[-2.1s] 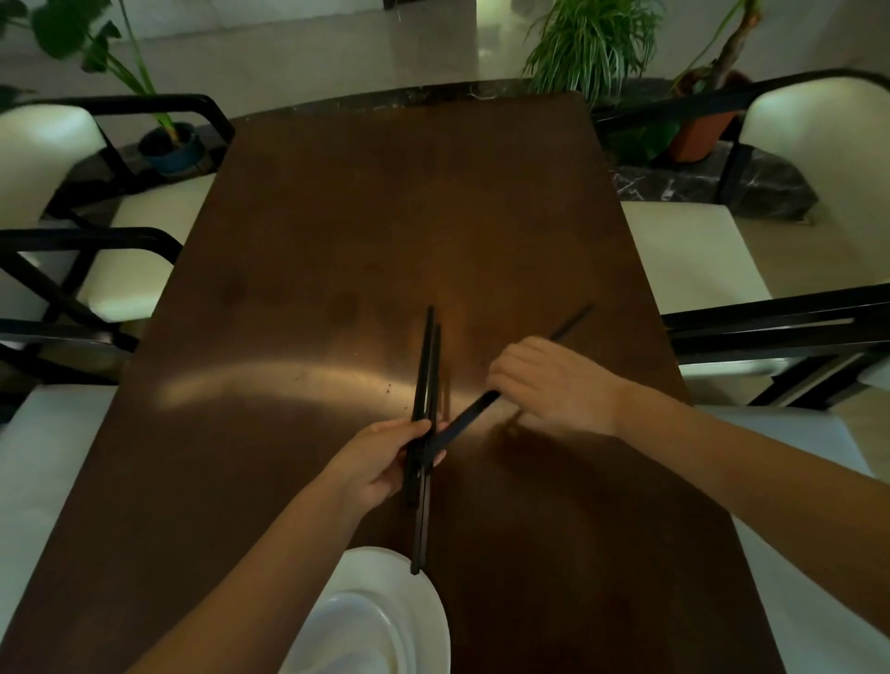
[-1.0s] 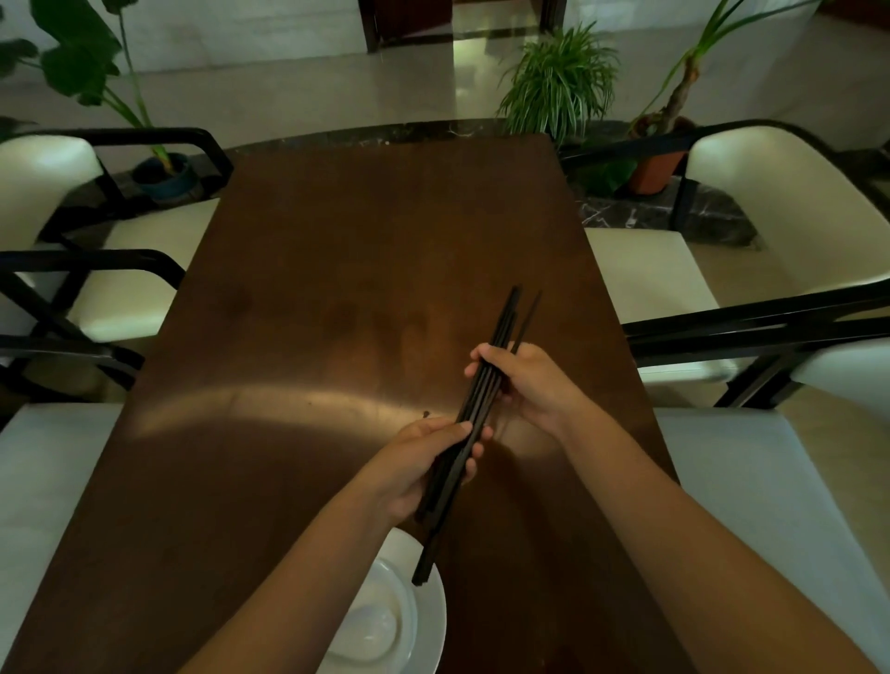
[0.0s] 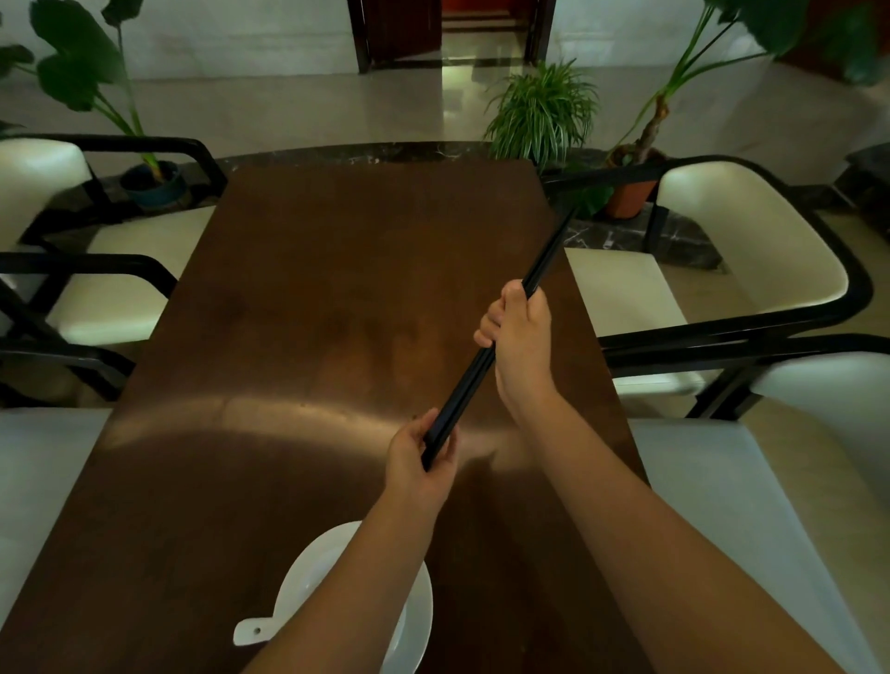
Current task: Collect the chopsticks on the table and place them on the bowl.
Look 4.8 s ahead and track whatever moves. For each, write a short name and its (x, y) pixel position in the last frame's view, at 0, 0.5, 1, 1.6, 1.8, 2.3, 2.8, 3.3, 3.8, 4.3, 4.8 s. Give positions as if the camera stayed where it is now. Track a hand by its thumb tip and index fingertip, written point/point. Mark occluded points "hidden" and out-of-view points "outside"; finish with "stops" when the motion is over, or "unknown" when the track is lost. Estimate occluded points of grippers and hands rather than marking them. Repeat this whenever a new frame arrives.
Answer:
bundle of black chopsticks: (494, 343) (566, 337) (547, 330) (542, 288) (520, 298) (506, 290) (474, 311) (385, 402) (294, 510) (254, 554) (303, 621)
left hand: (435, 416)/(442, 408) (363, 439)/(377, 439) (401, 431)/(418, 422) (427, 413)/(456, 408) (442, 397)/(463, 391) (403, 371)/(431, 352) (408, 389)/(422, 379) (250, 473)/(270, 493) (161, 589)/(186, 570) outside/(181, 662) outside
right hand: (510, 284)/(499, 298) (604, 271)/(608, 272) (601, 263)/(594, 269) (556, 227)/(543, 223) (527, 241)/(514, 257) (502, 254)/(487, 254) (452, 285)/(437, 304) (388, 383)/(364, 395) (353, 442)/(351, 447) (290, 476)/(300, 464) (319, 502)/(328, 507)

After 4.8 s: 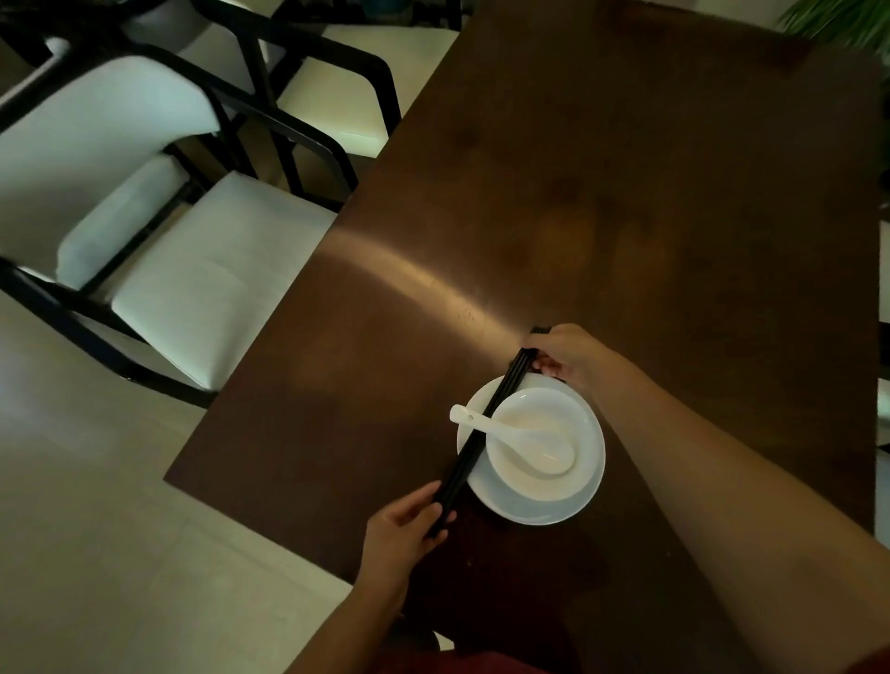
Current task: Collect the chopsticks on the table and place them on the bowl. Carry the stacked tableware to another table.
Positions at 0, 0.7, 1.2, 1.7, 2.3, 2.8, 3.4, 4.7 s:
bundle of black chopsticks: (483, 431) (491, 425) (491, 425) (489, 424) (515, 438) (676, 573) outside hidden
white ceramic soup spoon: (516, 438) (516, 438) (516, 438) (531, 444) (561, 469) outside hidden hidden
small white bowl: (542, 442) (542, 442) (542, 442) (538, 442) (568, 461) (763, 633) outside hidden
white round plate: (531, 450) (531, 450) (531, 450) (527, 448) (553, 465) (722, 627) outside hidden
left hand: (434, 508)/(438, 482) (411, 453)/(419, 442) (474, 394)/(482, 389) (475, 425)/(485, 400) (500, 425)/(512, 414) (646, 538)/(668, 530) outside unknown
right hand: (519, 346)/(524, 354) (578, 353)/(575, 360) (612, 470)/(603, 463) (585, 484)/(588, 461) (619, 511)/(622, 484) outside outside unknown

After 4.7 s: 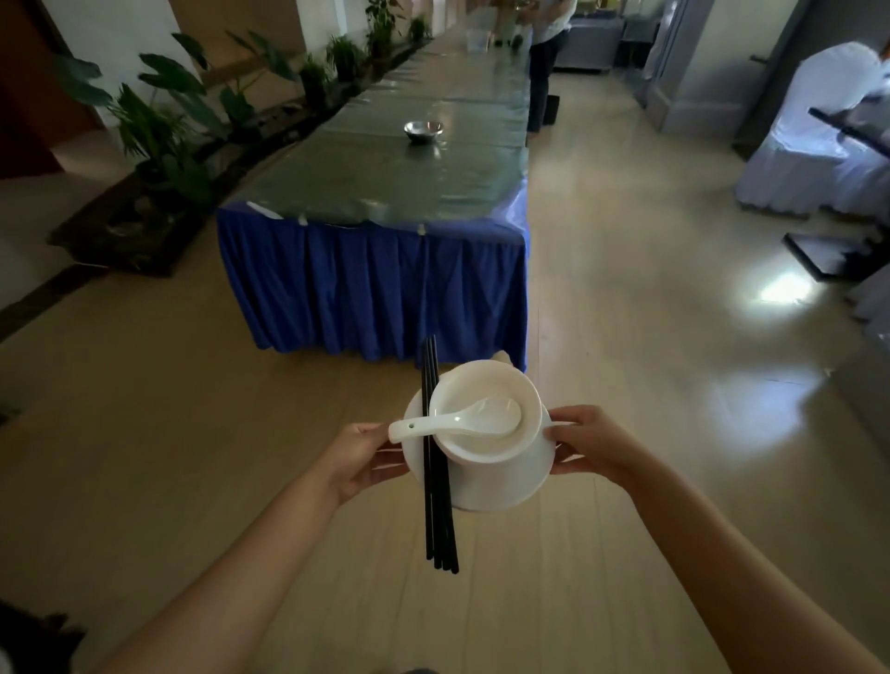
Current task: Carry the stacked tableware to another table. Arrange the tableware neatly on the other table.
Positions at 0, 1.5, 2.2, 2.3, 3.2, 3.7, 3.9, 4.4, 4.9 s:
bundle of black chopsticks: (437, 453) (492, 166) (467, 161) (468, 162) (471, 173) stops
white ceramic soup spoon: (459, 421) (490, 153) (463, 153) (464, 156) (470, 170) (473, 158) (474, 157) (468, 144) (439, 143)
small white bowl: (485, 411) (492, 152) (462, 152) (462, 153) (466, 168) (469, 160) stops
white round plate: (480, 442) (493, 172) (464, 166) (464, 167) (468, 179) stops
left hand: (408, 420)/(419, 428) (472, 168)/(476, 166) (457, 163)/(456, 167) (457, 164)/(457, 169) (465, 175)/(467, 177) (466, 157)/(468, 163) (475, 156)/(475, 161) (474, 145)/(473, 143) (453, 148)/(450, 144)
right hand: (551, 430)/(531, 418) (511, 157)/(505, 157) (473, 147)/(467, 150) (471, 148)/(465, 152) (472, 160)/(465, 165) (470, 148)/(466, 153) (471, 142)/(465, 145) (464, 136)/(458, 136) (432, 139)/(429, 137)

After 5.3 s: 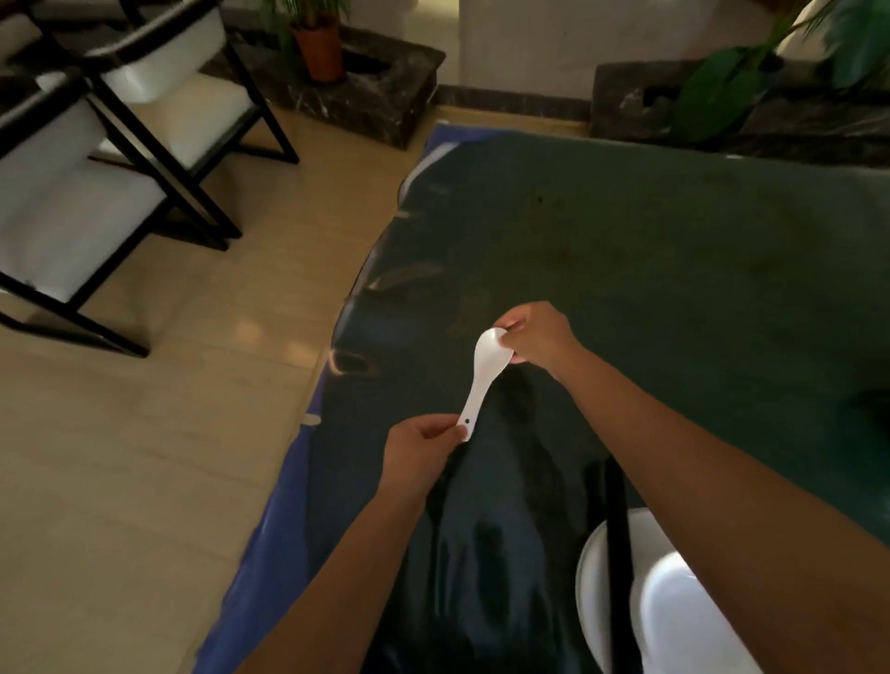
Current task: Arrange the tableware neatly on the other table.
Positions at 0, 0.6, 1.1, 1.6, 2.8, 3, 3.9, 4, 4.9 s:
bundle of black chopsticks: (619, 621) (619, 621) (619, 621) (619, 611) (434, 370) (414, 363) (409, 374) stops
left hand: (462, 426)/(470, 420) (459, 416)/(460, 410) (512, 561)/(527, 570) outside (393, 437)/(400, 417) (396, 429)/(394, 404) (392, 437)/(377, 405) (389, 435)/(374, 403) (392, 468)/(395, 406)
right hand: (507, 340)/(493, 330) (487, 332)/(482, 322) (623, 453)/(625, 455) (601, 467)/(595, 464) (468, 278)/(470, 273) (447, 279)/(449, 276) (431, 287)/(449, 280) (421, 285)/(447, 277) (416, 289)/(430, 285)

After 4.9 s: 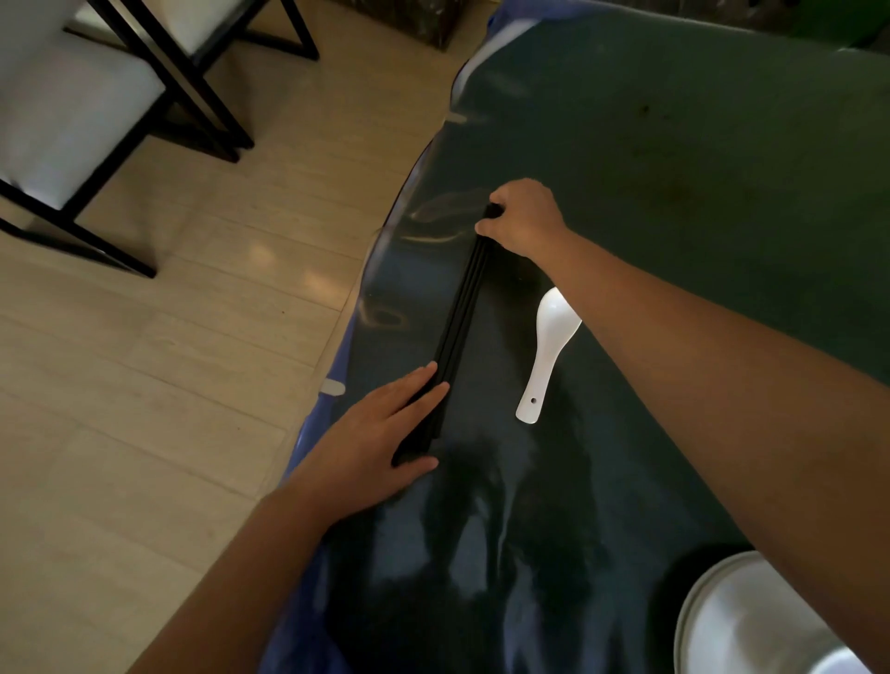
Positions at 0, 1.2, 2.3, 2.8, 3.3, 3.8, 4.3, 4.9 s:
small white bowl: (841, 663) outside (734, 416) (713, 371) (725, 377) stops
white round plate: (758, 628) (758, 628) (758, 628) (758, 628) (758, 628) (750, 652) (764, 664) outside
left hand: (433, 459)/(442, 381) outside/(802, 614) (704, 423)/(706, 360) (677, 376)/(661, 310) outside/(762, 658) outside/(712, 627) (696, 673)/(725, 618) outside
right hand: (475, 223)/(491, 219) outside (829, 444)/(827, 376) (784, 400)/(808, 338) outside outside outside outside

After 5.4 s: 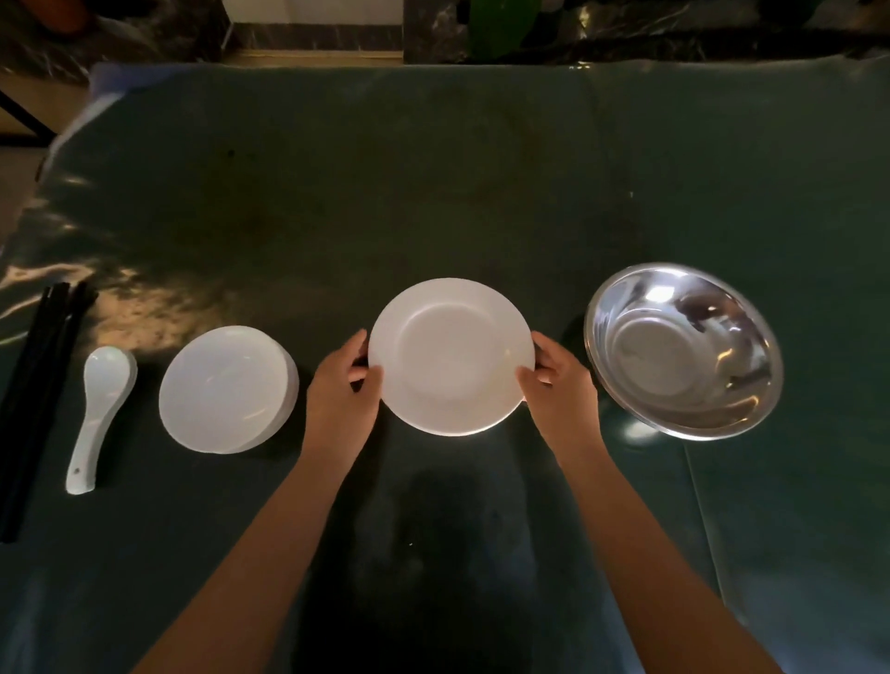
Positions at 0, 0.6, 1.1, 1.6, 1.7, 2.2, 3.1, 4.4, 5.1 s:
white ceramic soup spoon: (100, 414) (100, 414) (100, 414) (100, 414) (100, 414) (100, 414) (100, 414) (135, 367) (90, 355)
small white bowl: (228, 389) (228, 389) (228, 389) (228, 389) (228, 389) (244, 387) (265, 320) (262, 304) (262, 304)
white round plate: (451, 356) (452, 355) (450, 338) stops
left hand: (389, 370)/(371, 330) (413, 436)/(427, 406) (421, 423)/(426, 388) (165, 450)/(153, 415) (144, 435)/(129, 403) (173, 402)/(191, 385) (199, 329)/(209, 313) unknown
right hand: (516, 372)/(527, 332) (502, 419)/(490, 400) (490, 418)/(487, 388) (306, 405)/(321, 351) (270, 392)/(293, 337) (281, 382)/(287, 362) (304, 317)/(327, 306) (139, 308)/(132, 301) (88, 291)/(56, 258)

